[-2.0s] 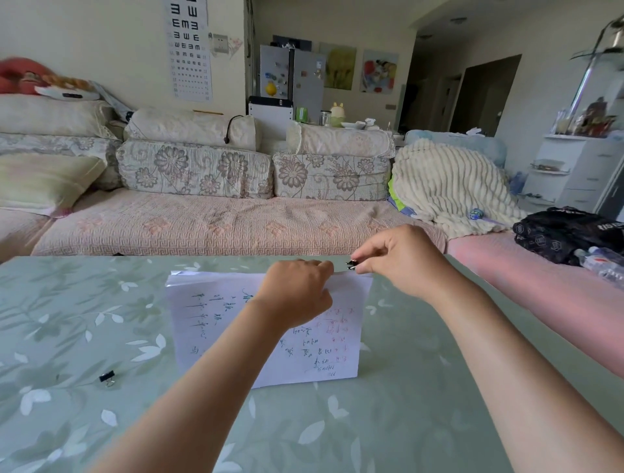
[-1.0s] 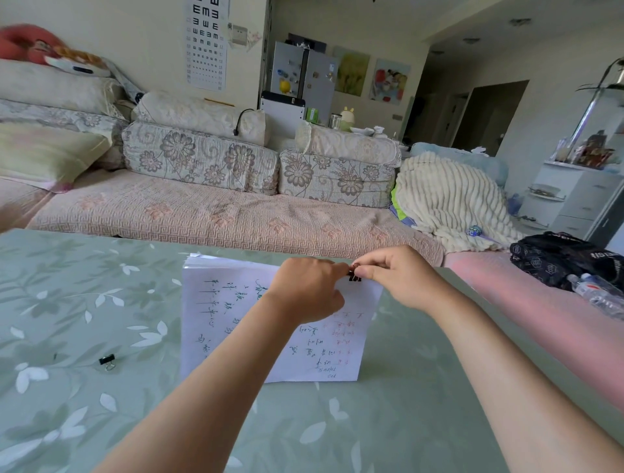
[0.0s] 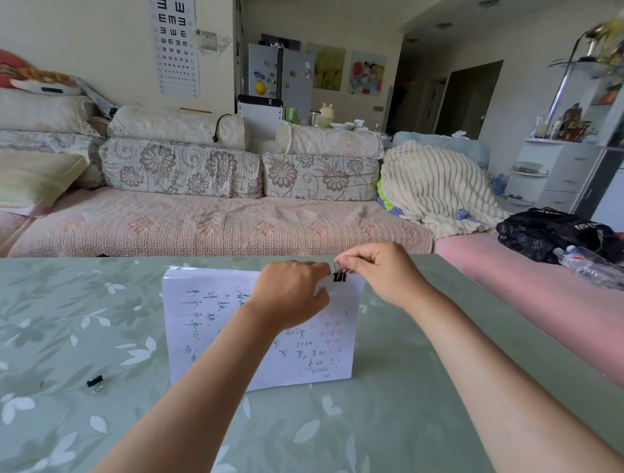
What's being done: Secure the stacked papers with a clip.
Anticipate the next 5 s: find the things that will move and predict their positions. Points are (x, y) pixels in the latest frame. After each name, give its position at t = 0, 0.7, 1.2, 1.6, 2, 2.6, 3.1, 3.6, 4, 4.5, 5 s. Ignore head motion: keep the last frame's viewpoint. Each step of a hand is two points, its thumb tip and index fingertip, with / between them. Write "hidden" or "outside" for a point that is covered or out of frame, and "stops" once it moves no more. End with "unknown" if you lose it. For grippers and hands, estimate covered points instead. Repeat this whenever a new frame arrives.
black binder clip: (339, 276) (339, 277) (343, 273) (330, 272) (324, 273) (328, 273) (330, 271) (325, 269) (320, 266) (322, 265) (315, 267)
black binder clip: (95, 381) (95, 381) (95, 381) (95, 381) (133, 342) (204, 268) (219, 267) (194, 281) (207, 266) (207, 260) (201, 276)
left hand: (327, 282)/(324, 273) (287, 285)/(284, 273) (219, 302)/(220, 291) (119, 309)/(125, 310) (99, 372)/(119, 369) (213, 264)/(209, 252) (219, 270)/(212, 263) (190, 296)/(189, 290) (191, 290)/(205, 278) (191, 292)/(198, 283) (190, 294)/(200, 284)
right hand: (340, 263)/(334, 262) (321, 288)/(317, 272) (261, 288)/(246, 268) (232, 285)/(219, 281) (231, 285)/(222, 277) (208, 278)/(211, 258) (213, 275)/(222, 263) (189, 290)/(193, 284) (207, 271)/(205, 257) (204, 267)/(204, 252) (207, 272)/(205, 266)

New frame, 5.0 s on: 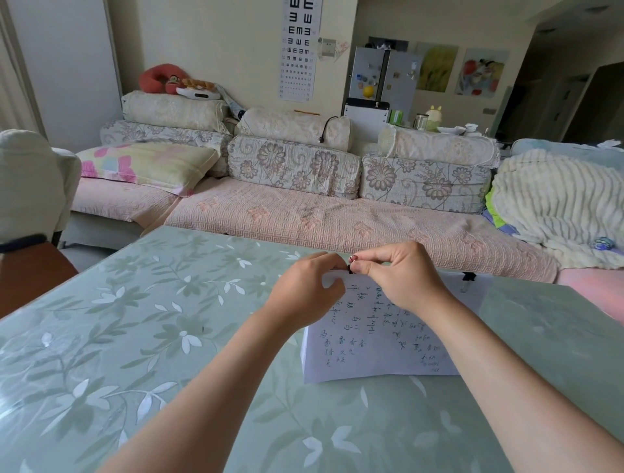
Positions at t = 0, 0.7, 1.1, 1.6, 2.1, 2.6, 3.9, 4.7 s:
stack of handwritten papers: (392, 326) (393, 326) (391, 326) (388, 326) (391, 325) (389, 321) (387, 328) (379, 302)
black binder clip: (469, 277) (471, 278) (469, 277) (466, 277) (469, 276) (465, 272) hidden (343, 225)
left hand: (338, 281)/(347, 273) (341, 281)/(344, 277) (338, 280)/(344, 276) (338, 280)/(342, 274) (335, 272)/(340, 272) (334, 269)/(339, 266) (390, 284)/(392, 271) (339, 287)/(337, 283)
right hand: (355, 264)/(353, 258) (345, 277)/(347, 267) (354, 256)/(349, 255) (349, 260)/(344, 258) (352, 262)/(348, 261) (366, 248)/(355, 251) (410, 286)/(413, 270) (421, 307)/(418, 299)

